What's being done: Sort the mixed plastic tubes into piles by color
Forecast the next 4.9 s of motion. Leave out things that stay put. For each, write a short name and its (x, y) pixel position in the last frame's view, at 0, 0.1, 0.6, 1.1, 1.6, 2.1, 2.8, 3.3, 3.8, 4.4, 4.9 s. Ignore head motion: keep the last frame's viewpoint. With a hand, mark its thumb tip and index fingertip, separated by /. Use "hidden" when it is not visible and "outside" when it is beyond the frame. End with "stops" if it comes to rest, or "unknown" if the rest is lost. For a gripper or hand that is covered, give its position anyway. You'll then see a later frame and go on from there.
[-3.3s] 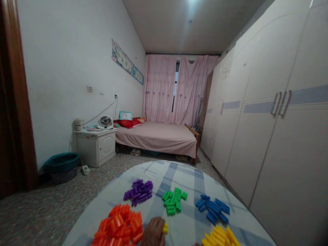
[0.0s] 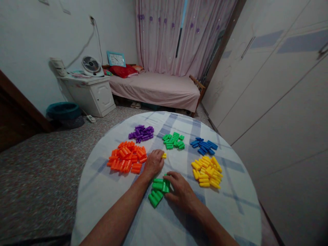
small yellow tube piece: (164, 156) (164, 156) (164, 157) (164, 155) (164, 156) (164, 156) (164, 156) (164, 156) (165, 155) (189, 159) hidden
green triple tube piece: (155, 197) (155, 197) (155, 197) (155, 197) (155, 197) (155, 197) (155, 196) (177, 145) hidden hidden hidden
green double tube piece: (158, 184) (158, 184) (158, 184) (157, 185) (166, 171) (174, 145) hidden hidden hidden hidden hidden
long green double tube piece: (166, 184) (168, 179) (174, 153) stops
right hand: (169, 194)/(164, 178) (172, 184)/(167, 171) (177, 157)/(172, 153) (164, 191)/(157, 182) (169, 175)/(165, 167) (174, 148)/(173, 143) (159, 205)/(151, 189) (175, 146)/(176, 140) (169, 156)/(166, 150) (193, 162)/(190, 157) (219, 163)/(217, 159)

